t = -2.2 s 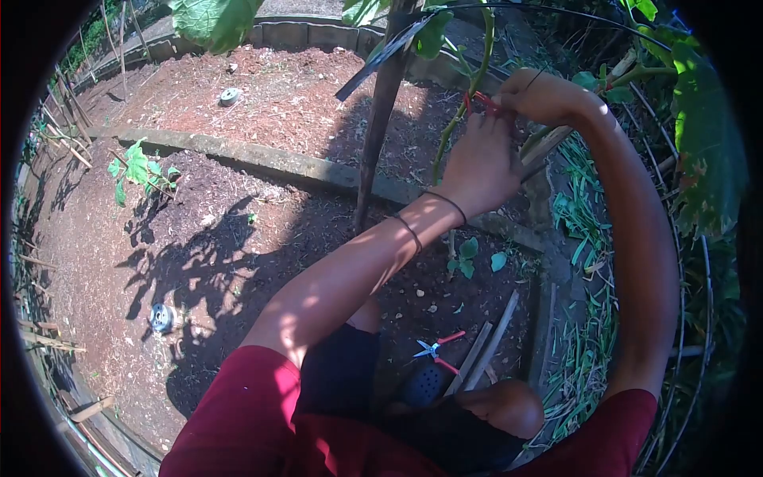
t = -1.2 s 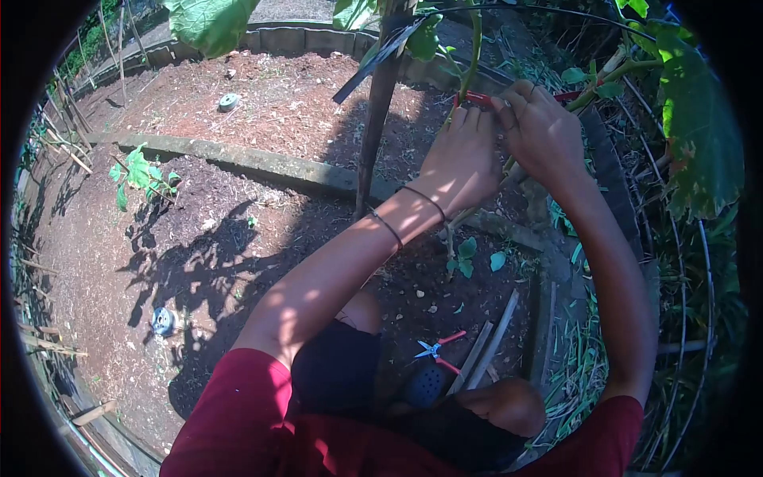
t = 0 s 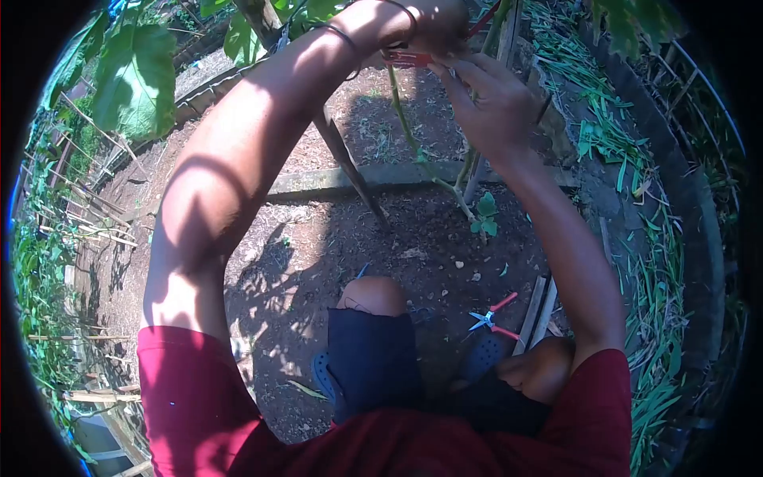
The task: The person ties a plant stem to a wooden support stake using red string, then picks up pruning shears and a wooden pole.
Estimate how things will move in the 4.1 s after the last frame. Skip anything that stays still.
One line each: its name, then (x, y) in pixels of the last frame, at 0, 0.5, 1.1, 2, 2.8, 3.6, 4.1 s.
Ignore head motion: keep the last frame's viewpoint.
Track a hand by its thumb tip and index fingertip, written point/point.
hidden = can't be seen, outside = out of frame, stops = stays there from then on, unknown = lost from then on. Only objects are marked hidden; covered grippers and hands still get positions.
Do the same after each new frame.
red string: (420, 60) (416, 54) (413, 52) (431, 53) (439, 28) (422, 32) (423, 30)
left hand: (457, 46)/(439, 43) (462, 43)/(444, 36) (467, 45)/(453, 36) (428, 52)/(410, 46) (421, 50)/(417, 38) (413, 34)/(396, 28) (409, 47)/(405, 38)
right hand: (443, 72)/(442, 58) (434, 69)/(432, 58) (405, 73)/(400, 63) (430, 76)/(430, 72) (427, 42)/(434, 47) (432, 18)/(445, 24) (425, 24)/(435, 32)

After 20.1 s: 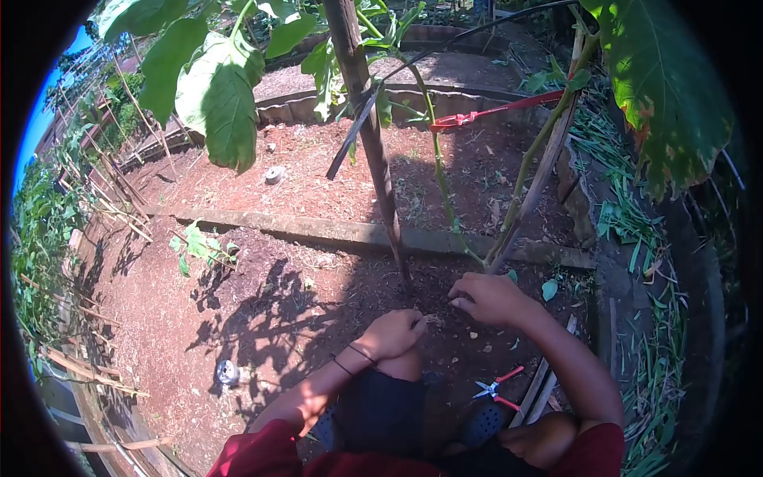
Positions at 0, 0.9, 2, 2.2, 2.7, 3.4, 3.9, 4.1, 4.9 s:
leafy green shoot: (505, 293) (505, 293) (505, 293) (505, 293) (505, 293) (505, 293) (496, 297) (496, 301) (517, 325)
small green leaf sprig: hidden hidden hidden hidden hidden (441, 291) (439, 324) stops
right hand: (459, 303)/(459, 298) (459, 268)/(459, 254) (435, 125)/(431, 118) (437, 125)/(432, 117) (432, 123)/(429, 118) (469, 268)/(488, 270) (501, 304)/(503, 288) (505, 306)/(506, 302) (520, 329)/(521, 327)

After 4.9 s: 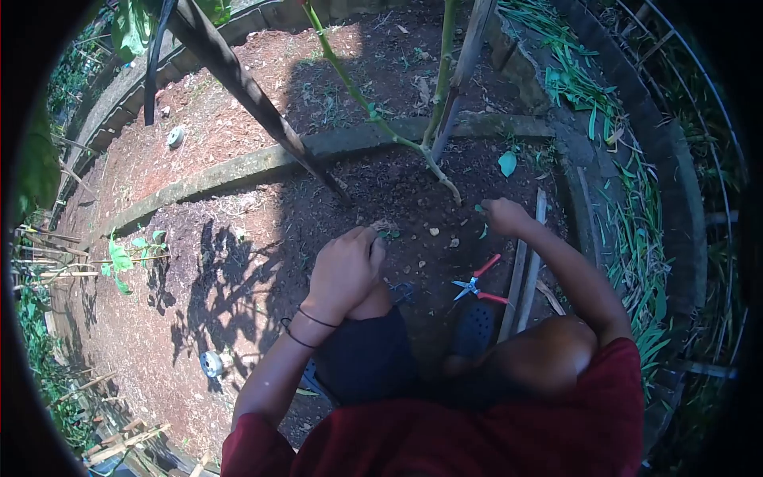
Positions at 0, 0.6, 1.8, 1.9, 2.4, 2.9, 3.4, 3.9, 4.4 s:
leafy green shoot: (482, 211) (438, 189) (515, 191) (518, 180) (512, 152) (492, 200) (388, 238) (424, 254) (634, 237)
single pale green leaf: (507, 163) (507, 163) (507, 163) (507, 163) (506, 164) (492, 199) (387, 240) (420, 258) (634, 237)
small green leaf sprig: (391, 234) (391, 234) (391, 234) (391, 234) (391, 234) (391, 234) (384, 236) (421, 256) (633, 237)
left hand: (379, 243)/(371, 246) (382, 243)/(372, 246) (384, 243)/(375, 247) (384, 243)/(375, 247) (360, 245)/(351, 251) (366, 242)/(357, 246) (361, 252)/(352, 254) (367, 249)/(358, 251) (386, 244)/(377, 246)
right hand: (486, 216)/(487, 213) (448, 184)/(430, 168) (512, 196)/(515, 190) (513, 186)/(517, 182) (504, 158)/(520, 145) (493, 200)/(490, 197) (404, 241)/(387, 230) (436, 254)/(429, 247) (621, 230)/(640, 221)

